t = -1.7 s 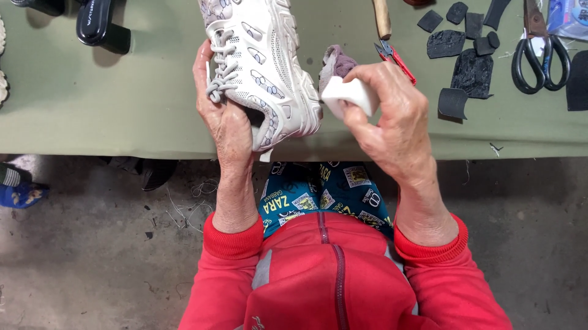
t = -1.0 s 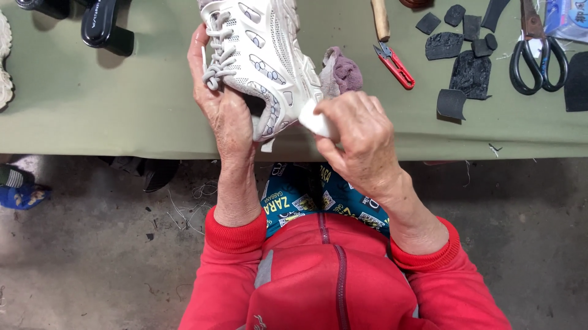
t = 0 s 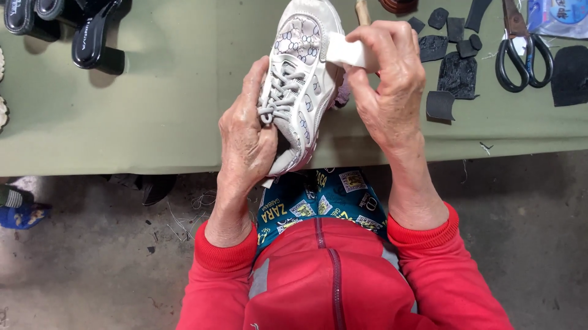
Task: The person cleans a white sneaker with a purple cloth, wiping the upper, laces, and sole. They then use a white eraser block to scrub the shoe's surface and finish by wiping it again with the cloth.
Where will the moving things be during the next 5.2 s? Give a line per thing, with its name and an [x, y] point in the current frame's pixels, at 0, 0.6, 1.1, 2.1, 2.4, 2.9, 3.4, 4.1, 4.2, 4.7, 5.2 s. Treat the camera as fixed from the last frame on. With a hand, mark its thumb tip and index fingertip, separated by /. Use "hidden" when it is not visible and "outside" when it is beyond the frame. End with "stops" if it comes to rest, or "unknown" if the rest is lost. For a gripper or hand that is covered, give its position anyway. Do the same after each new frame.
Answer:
white patterned sneaker: [300, 84] [281, 87] [267, 91] [242, 104] [249, 110] [249, 107] [256, 105] [235, 92] [235, 94] [244, 98] [259, 112]
white eraser block: [349, 52] [380, 57] [371, 63] [340, 75] [300, 96] [316, 81] [326, 78] [323, 106] [315, 115] [324, 117] [320, 114]
left hand: [260, 125]/[263, 59] [242, 120]/[245, 66] [227, 116]/[234, 65] [203, 76]/[246, 80] [249, 92]/[260, 83] [225, 76]/[217, 69] [260, 78]/[236, 64] [230, 94]/[241, 85] [229, 95]/[239, 87] [236, 93]/[248, 85] [255, 109]/[267, 104]
right hand: [355, 62]/[350, 41] [386, 68]/[381, 41] [375, 72]/[370, 44] [342, 80]/[340, 61] [304, 102]/[297, 85] [319, 88]/[314, 66] [323, 81]/[325, 58] [327, 109]/[317, 94] [319, 118]/[307, 103] [334, 117]/[316, 104] [329, 116]/[312, 103]

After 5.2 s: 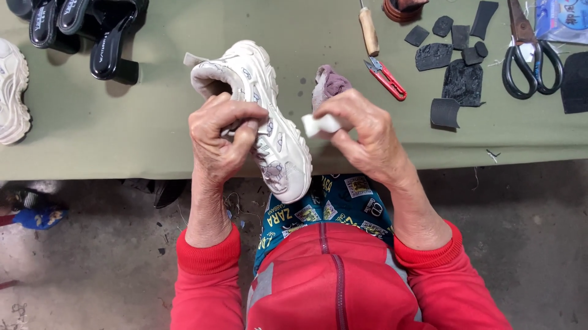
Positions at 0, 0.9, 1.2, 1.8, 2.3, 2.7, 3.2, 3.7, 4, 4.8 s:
white patterned sneaker: [262, 124] [277, 139] [281, 146] [279, 147] [278, 152] [281, 147] [286, 152] [286, 154] [277, 160] [269, 161]
white eraser block: [322, 125] [314, 111] [327, 92] [324, 93] [326, 86] [312, 90] [306, 101] [301, 106] [321, 87] [317, 103]
left hand: [259, 120]/[269, 116] [265, 136]/[268, 107] [272, 143]/[274, 112] [283, 155]/[292, 146] [273, 172]/[293, 168] [286, 179]/[297, 180] [290, 190]/[303, 188] [299, 189]/[300, 193] [275, 185]/[291, 182] [259, 173]/[274, 170]
right hand: [330, 126]/[313, 114] [321, 115]/[307, 103] [335, 97]/[320, 82] [335, 97]/[319, 84] [338, 90]/[322, 76] [329, 89]/[310, 79] [323, 95]/[299, 93] [316, 95]/[294, 98] [342, 89]/[318, 79] [334, 107]/[314, 91]

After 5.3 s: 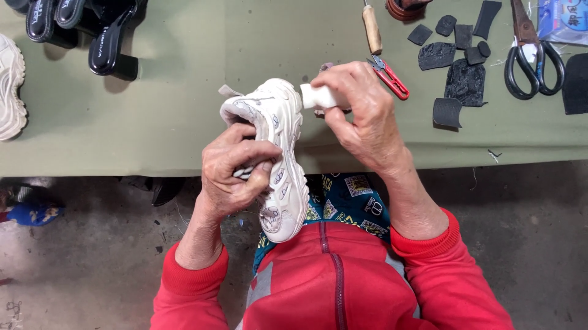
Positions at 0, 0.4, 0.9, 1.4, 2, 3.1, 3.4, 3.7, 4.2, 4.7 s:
white patterned sneaker: [274, 156] [278, 151] [280, 149] [278, 148] [275, 140] [265, 134] [257, 129] [262, 131] [251, 120] [238, 114]
white eraser block: [318, 96] [309, 101] [311, 100] [311, 106] [302, 119] [299, 125] [312, 126] [305, 120] [302, 146] [306, 146]
left hand: [264, 159]/[276, 153] [266, 151]/[277, 142] [265, 145]/[275, 139] [264, 143]/[274, 138] [257, 136]/[267, 127] [245, 133]/[251, 120] [236, 128]/[242, 113] [242, 130]/[248, 114] [228, 121]/[235, 104] [213, 109]/[214, 92]
right hand: [332, 105]/[315, 86] [325, 108]/[309, 90] [325, 105]/[313, 87] [325, 110]/[307, 92] [312, 123]/[297, 103] [312, 125]/[296, 111] [331, 130]/[308, 114] [322, 126]/[301, 108] [315, 142]/[296, 131] [320, 142]/[299, 136]

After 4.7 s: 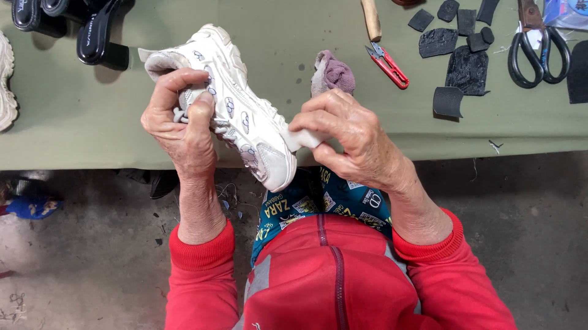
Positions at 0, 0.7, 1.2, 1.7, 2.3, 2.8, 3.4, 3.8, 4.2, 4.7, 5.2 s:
white patterned sneaker: [231, 105] [235, 103] [234, 67] [245, 50] [270, 51] [265, 51] [266, 52] [274, 52] [278, 56] [266, 77] [264, 76]
white eraser block: [302, 138] [301, 135] [398, 37] [397, 24] stops
purple cloth: [333, 74] [333, 74] [333, 74] [333, 74] [331, 36] [335, 17] [299, 54] [312, 58] [338, 32] [331, 38] [307, 48]
left hand: [205, 100]/[206, 82] [203, 91]/[206, 74] [217, 102]/[186, 54] [201, 70]/[192, 53] [234, 63]/[225, 54] [222, 52]/[224, 46] [224, 46]/[223, 40] [246, 40]/[245, 31] [244, 37]/[252, 33] [269, 75]/[265, 42] [273, 95]/[248, 26]
right hand: [316, 134]/[294, 127] [316, 130]/[295, 121] [396, 43]/[409, 10] [342, 75]/[349, 10] [334, 57]/[341, 26] [339, 24]/outside [300, 68]/[305, 46] [319, 70]/[320, 49] [342, 41]/[345, 17] [354, 49]/[330, 24] [330, 53]/[300, 39]

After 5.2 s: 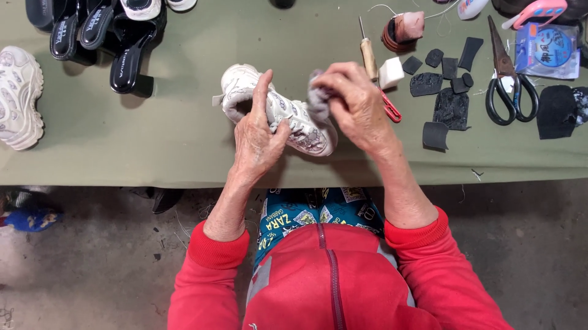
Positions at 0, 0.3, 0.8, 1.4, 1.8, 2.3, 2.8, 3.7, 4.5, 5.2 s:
white patterned sneaker: [280, 112] [282, 109] [288, 115] [293, 133] [298, 142] [296, 143] [301, 146] [298, 148] [279, 137] [272, 128]
purple cloth: [320, 95] [320, 98] [328, 112] [340, 95] [308, 123] [320, 107] [328, 95] [318, 92] [352, 97] [335, 115]
left hand: [286, 127]/[269, 73] [287, 132]/[278, 79] [287, 144]/[287, 93] [289, 155]/[297, 112] [288, 158]/[304, 158] [288, 170]/[302, 170] [300, 182]/[309, 183] [280, 167]/[298, 170] [266, 152]/[279, 156] [266, 146]/[278, 147]
right hand: [336, 96]/[313, 85] [331, 97]/[313, 90] [338, 111]/[319, 101] [346, 98]/[331, 78] [327, 119]/[303, 105] [341, 110]/[315, 95] [349, 95]/[322, 80] [335, 99]/[318, 79] [357, 103]/[344, 79] [333, 118]/[330, 98]

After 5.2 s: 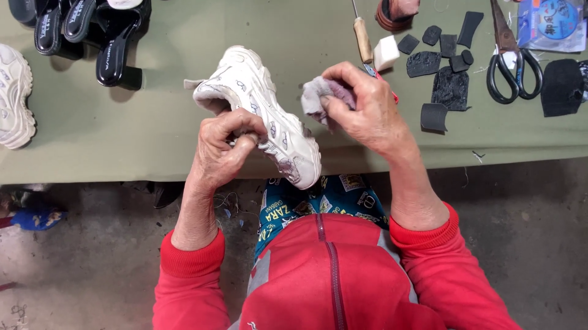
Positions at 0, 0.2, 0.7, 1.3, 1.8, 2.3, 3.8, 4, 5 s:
white patterned sneaker: [260, 116] [256, 108] [250, 104] [251, 104] [262, 103] [270, 91] [284, 95] [281, 94] [266, 91]
purple cloth: [325, 99] [309, 116] [307, 118] [330, 105] [328, 95] [321, 90] [315, 48] [348, 35] [270, 102]
left hand: [256, 134]/[267, 135] [257, 126]/[268, 127] [242, 122]/[256, 113] [236, 108]/[247, 96] [251, 111]/[249, 72] [262, 103]/[247, 71] [271, 109]/[279, 75] [262, 106]/[269, 71] [247, 100]/[252, 66]
right hand: [324, 102]/[320, 82] [312, 115]/[307, 96] [317, 113]/[302, 96] [344, 102]/[323, 90] [350, 90]/[331, 77] [332, 92]/[319, 77] [327, 55]/[318, 42] [358, 40]/[352, 25] [280, 101]/[271, 92]

